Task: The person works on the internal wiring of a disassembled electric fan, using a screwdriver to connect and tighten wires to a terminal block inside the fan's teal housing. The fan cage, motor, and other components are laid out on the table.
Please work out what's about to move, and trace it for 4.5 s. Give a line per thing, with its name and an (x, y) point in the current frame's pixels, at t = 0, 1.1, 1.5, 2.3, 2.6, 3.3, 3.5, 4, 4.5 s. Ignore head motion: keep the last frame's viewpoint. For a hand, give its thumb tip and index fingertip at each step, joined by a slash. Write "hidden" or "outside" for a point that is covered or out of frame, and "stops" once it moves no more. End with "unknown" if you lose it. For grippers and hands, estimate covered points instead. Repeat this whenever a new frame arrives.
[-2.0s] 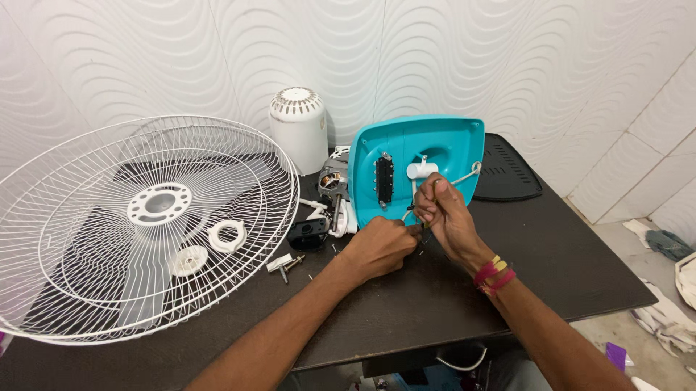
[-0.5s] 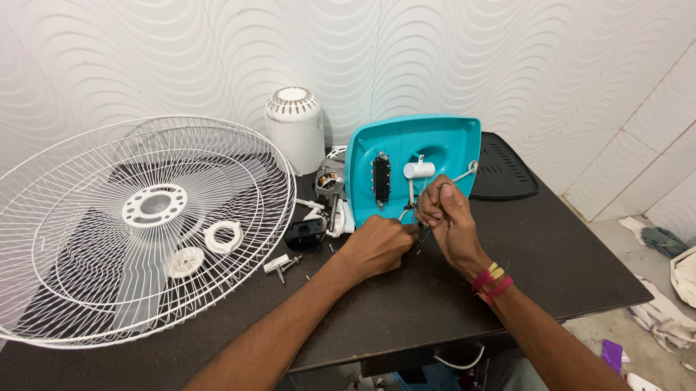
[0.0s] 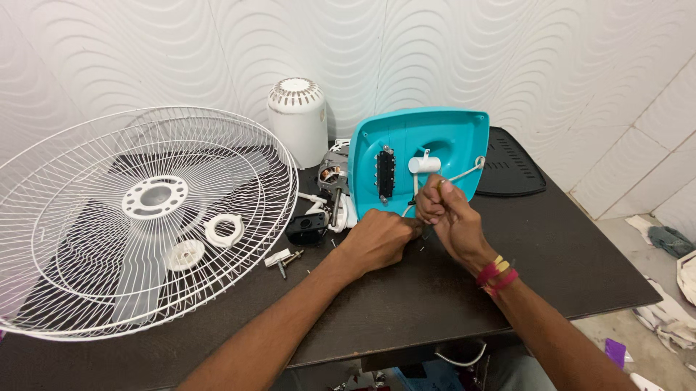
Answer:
yellow-handled screwdriver: (433, 211) (447, 203) (444, 206) stops
right hand: (449, 179)/(440, 205) (468, 178)/(459, 201) (457, 180)/(451, 205) stops

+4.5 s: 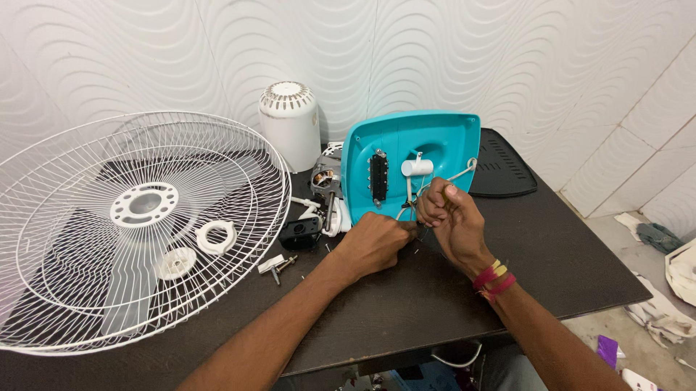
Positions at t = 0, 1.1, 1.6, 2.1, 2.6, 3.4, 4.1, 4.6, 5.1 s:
yellow-handled screwdriver: (437, 211) hidden hidden (428, 232) (425, 236) stops
left hand: (394, 242)/(405, 237) (399, 239)/(409, 236) (405, 234)/(410, 227) (408, 220)/(400, 222) (410, 217)/(406, 213) (410, 214)/(406, 210) (410, 218)/(411, 214) (402, 214)/(405, 212) (409, 216)/(406, 213)
right hand: (450, 183)/(446, 208) (447, 183)/(436, 202) (435, 207)/(444, 213) (427, 213)/(428, 223) (423, 214)/(418, 219) (417, 214)/(417, 204) stops

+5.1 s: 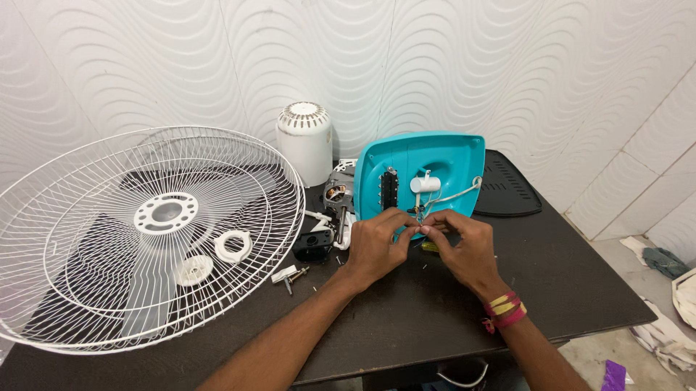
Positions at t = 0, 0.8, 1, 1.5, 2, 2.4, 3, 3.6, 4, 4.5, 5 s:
right hand: (423, 228)/(425, 221) (426, 222)/(426, 228) (428, 222)/(427, 230) (425, 223)/(424, 236) (427, 227)/(428, 223) (418, 242)/(419, 235) (422, 232)/(426, 223) (434, 225)/(426, 228) (432, 225)/(427, 229) (424, 234)/(428, 227) (424, 233)/(424, 225)

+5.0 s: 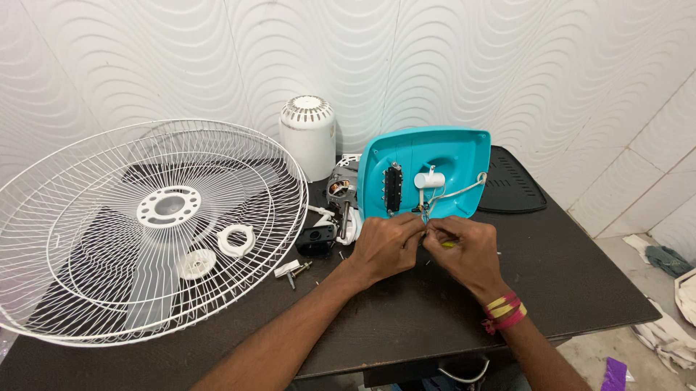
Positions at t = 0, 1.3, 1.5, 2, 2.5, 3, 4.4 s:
yellow-handled screwdriver: (446, 244) (441, 242) (441, 241) (452, 223) (451, 216) (455, 216) (438, 224)
left hand: (417, 231)/(419, 231) (406, 245)/(423, 246) (413, 243)/(421, 242) (406, 242)/(423, 245) (408, 242)/(419, 247) (408, 243)/(419, 245) (407, 241)/(412, 243)
right hand: (428, 231)/(428, 223) (432, 253)/(430, 253) (446, 229)/(444, 227) (449, 227)/(442, 214) (460, 210)/(456, 192) (465, 204)/(460, 191) (447, 215)/(443, 212)

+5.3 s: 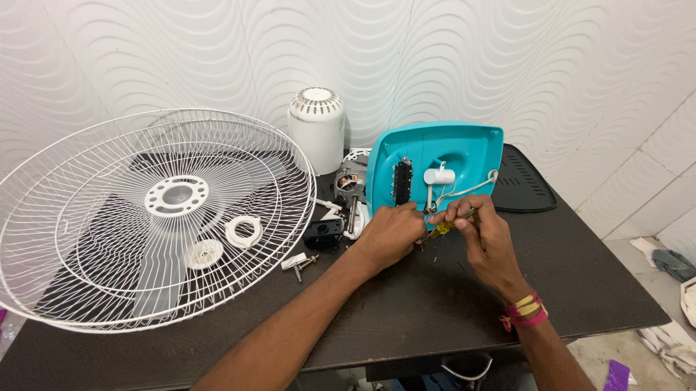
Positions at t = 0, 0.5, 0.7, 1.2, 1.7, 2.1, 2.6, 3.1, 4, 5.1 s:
yellow-handled screwdriver: (448, 225) (449, 223) (448, 224) (448, 223) (447, 226) (449, 223) (448, 225) (450, 223) (453, 221) (461, 218)
left hand: (412, 234)/(415, 236) (414, 238)/(421, 240) (416, 238)/(421, 239) (415, 239)/(419, 240) (415, 236)/(418, 236) (415, 236)/(418, 238) (417, 238)/(419, 239) (416, 238)/(423, 240) (417, 241)/(421, 239) (420, 238)/(429, 233)
right hand: (457, 217)/(457, 217) (457, 217)/(457, 216) (455, 218)/(455, 216) (455, 218)/(454, 218) (450, 222)/(449, 222) (459, 217)/(459, 216) (456, 219)/(455, 218) (457, 218)/(458, 217) (461, 214)/(462, 211) (473, 208)/(475, 205)

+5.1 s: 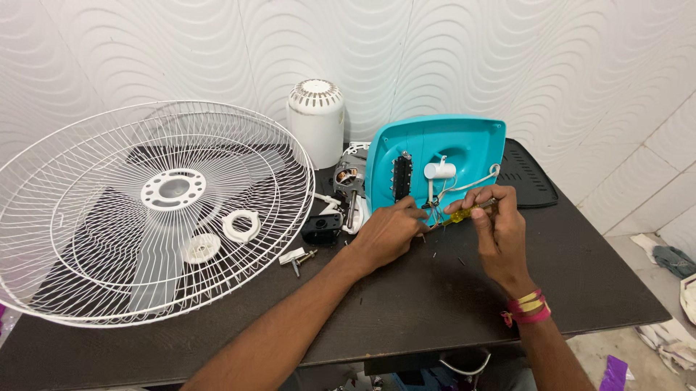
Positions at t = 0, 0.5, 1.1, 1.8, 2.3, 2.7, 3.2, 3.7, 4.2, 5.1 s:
yellow-handled screwdriver: (461, 215) (458, 219) (466, 216) (468, 215) (467, 217) (468, 218) (470, 218) (473, 216) (460, 221) (497, 210)
right hand: (474, 205)/(476, 202) (468, 208)/(470, 205) (478, 203)/(480, 201) (481, 202)/(481, 200) (478, 203)/(480, 200) (479, 204)/(479, 200) (479, 204)/(481, 201) (488, 202)/(488, 198) (468, 211)/(468, 208) (517, 193)/(517, 189)

